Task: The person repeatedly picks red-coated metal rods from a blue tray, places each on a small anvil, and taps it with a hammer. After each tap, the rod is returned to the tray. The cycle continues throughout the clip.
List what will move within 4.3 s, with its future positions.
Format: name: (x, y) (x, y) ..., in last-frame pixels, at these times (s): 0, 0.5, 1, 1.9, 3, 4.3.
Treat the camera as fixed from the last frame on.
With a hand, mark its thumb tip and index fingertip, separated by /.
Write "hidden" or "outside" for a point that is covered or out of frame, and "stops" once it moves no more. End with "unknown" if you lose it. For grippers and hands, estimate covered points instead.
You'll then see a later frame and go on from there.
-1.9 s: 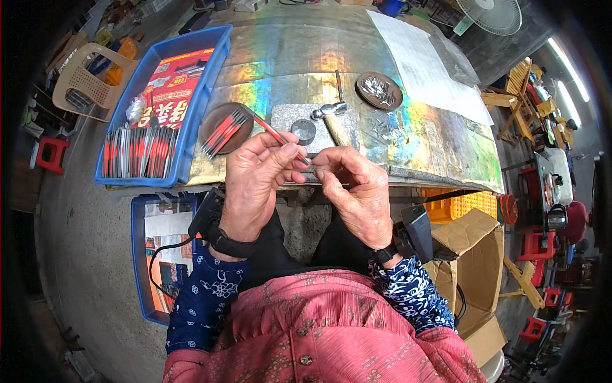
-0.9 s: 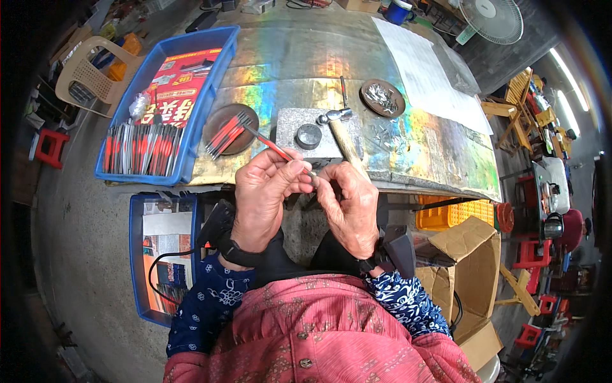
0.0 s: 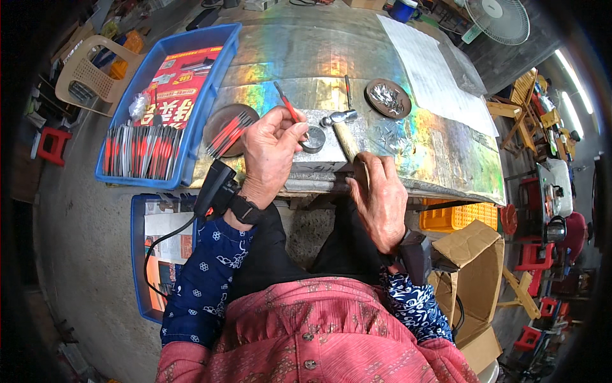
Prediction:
ball-peen hammer with wooden handle: (346, 140) (346, 139) (375, 126) (363, 106) (356, 142) (335, 143)
red-coated metal rod: (292, 111) (296, 113) (315, 125) (320, 125) (234, 116) hidden
left hand: (305, 125)/(304, 120) (307, 126)/(306, 121) (314, 133)/(312, 125) (315, 135)/(314, 125) (241, 133)/(239, 120) (144, 146)/(146, 138)
right hand: (354, 181)/(364, 155) (352, 183)/(362, 153) (390, 166)/(398, 145) (405, 160)/(405, 137) (379, 169)/(385, 147) (362, 178)/(369, 151)

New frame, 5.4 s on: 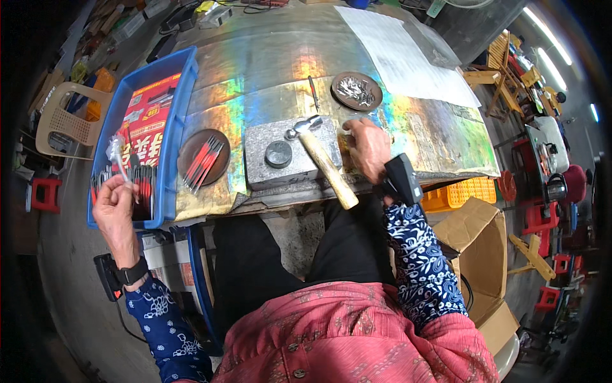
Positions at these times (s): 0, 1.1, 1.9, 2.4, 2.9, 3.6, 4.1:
red-coated metal rod: (124, 175) (250, 142) (254, 147) (258, 169) (255, 172) (252, 174) (237, 147)
small metal tip: hidden hidden (317, 173) (296, 192) (297, 191) (297, 185) hidden
left hand: (127, 182)/(126, 176) (255, 150)/(255, 142) (264, 159)/(264, 149) (265, 177)/(273, 167) (264, 181)/(271, 170) (268, 181)/(271, 171) (254, 153)/(255, 144)
right hand: (350, 142)/(349, 130) (353, 136)/(357, 131) (324, 174)/(327, 170) (305, 194)/(305, 192) (307, 195)/(308, 196) (303, 190)/(308, 193) (319, 177)/(325, 169)

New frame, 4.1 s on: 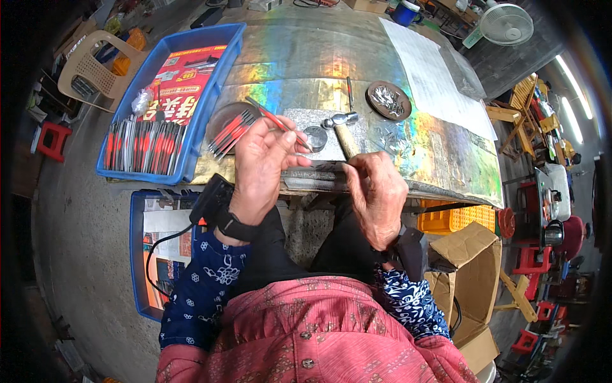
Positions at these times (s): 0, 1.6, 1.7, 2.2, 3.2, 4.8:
ball-peen hammer with wooden handle: (346, 141) (387, 124) (387, 119) (377, 99) (382, 103) (336, 145)
red-coated metal rod: (277, 122) (319, 124) (321, 126) (322, 125) (320, 124) hidden
left hand: (292, 132)/(294, 123) (314, 131)/(315, 122) (316, 132)/(316, 124) (316, 133)/(316, 123) (315, 132)/(315, 122) (188, 141)/(190, 137)
right hand: (347, 168)/(355, 161) (392, 165)/(400, 142) (404, 168)/(414, 143) (412, 164)/(416, 135) (417, 157)/(419, 129) (356, 180)/(366, 153)

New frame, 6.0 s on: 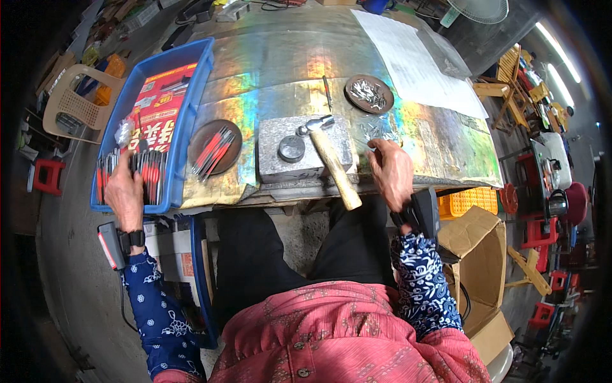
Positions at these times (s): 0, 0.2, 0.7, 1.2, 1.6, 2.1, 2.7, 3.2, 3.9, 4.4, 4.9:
ball-peen hammer with wooden handle: (332, 161) (332, 161) (332, 161) (332, 161) (332, 161) (332, 161) (332, 161) (332, 161) (332, 161) (319, 149) (321, 147)
red-coated metal rod: hidden hidden (132, 153) (234, 141) (270, 144) (263, 143) (265, 160) (267, 161) (262, 162) (263, 123) (271, 121)
left hand: (135, 173)/(129, 154) (134, 177)/(128, 170) (138, 161)/(134, 154) (236, 142)/(237, 133) (272, 152)/(271, 142) (276, 155)/(268, 143) (277, 170)/(282, 159) (278, 172)/(282, 159) (275, 170)/(279, 161) (276, 134)/(278, 127) (282, 134)/(284, 128)
right hand: (369, 152)/(372, 145) (370, 144)/(372, 136) (368, 134)/(369, 129) (359, 121)/(365, 121) (370, 134)/(372, 129) (359, 151)/(357, 146) (318, 194)/(317, 184) (316, 193)/(318, 185) (304, 188)/(308, 185) (337, 187)/(343, 161) (335, 189)/(342, 158)

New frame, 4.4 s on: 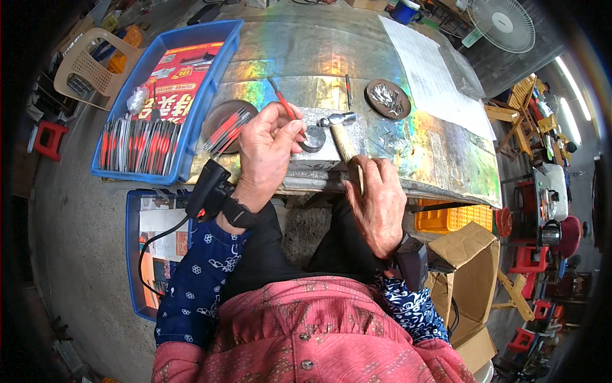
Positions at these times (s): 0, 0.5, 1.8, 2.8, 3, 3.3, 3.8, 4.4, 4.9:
ball-peen hammer with wooden handle: (343, 142) (343, 140) (479, 96) (382, 118) (372, 133) (354, 142) (345, 143) stops
red-coated metal rod: (288, 108) (295, 108) (322, 123) (314, 116) (271, 99) (223, 126) hidden hidden hidden
left hand: (299, 121)/(301, 115) (304, 123)/(307, 117) (316, 133)/(315, 123) (309, 126)/(311, 119) (280, 117)/(283, 109) (222, 139)/(219, 122) (228, 146)/(230, 140) (160, 129)/(163, 117) (165, 134)/(163, 117)
right hand: (350, 183)/(359, 158) (346, 185)/(358, 155) (451, 169)/(461, 130) (406, 160)/(407, 140) (390, 163)/(396, 144) (374, 171)/(377, 147) (352, 178)/(365, 149) (355, 180)/(368, 150) (352, 179)/(366, 154)

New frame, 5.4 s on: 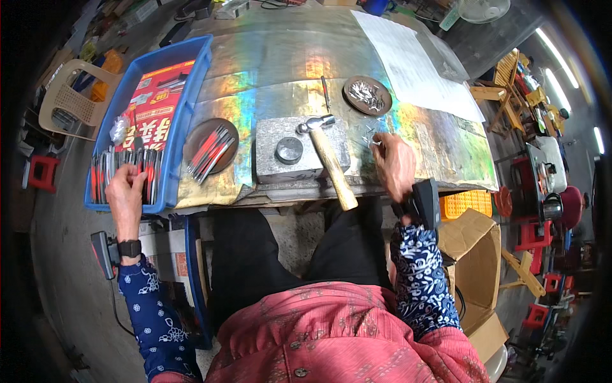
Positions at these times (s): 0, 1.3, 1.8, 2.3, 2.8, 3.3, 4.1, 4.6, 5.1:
ball-peen hammer with wooden handle: (330, 161) (330, 161) (330, 161) (330, 161) (330, 161) (330, 161) (325, 145) (325, 146) (378, 118)
red-coated metal rod: hidden (269, 145) (259, 146) (259, 163) (261, 171) (259, 166) (269, 123) (287, 133) (296, 134)
left hand: (141, 172)/(135, 169) (271, 153)/(272, 143) (275, 158)/(275, 149) (272, 173)/(280, 162) (276, 178)/(281, 168) (274, 175)/(278, 166) (280, 135)/(281, 130) (288, 141)/(286, 137) (293, 144)/(291, 134)
right hand: (372, 145)/(376, 138) (367, 130)/(370, 125) (336, 174)/(332, 168) (313, 201)/(314, 189) (312, 199)/(316, 192) (303, 194)/(309, 191) (335, 189)/(341, 160) (334, 185)/(340, 158) (386, 165)/(395, 140)

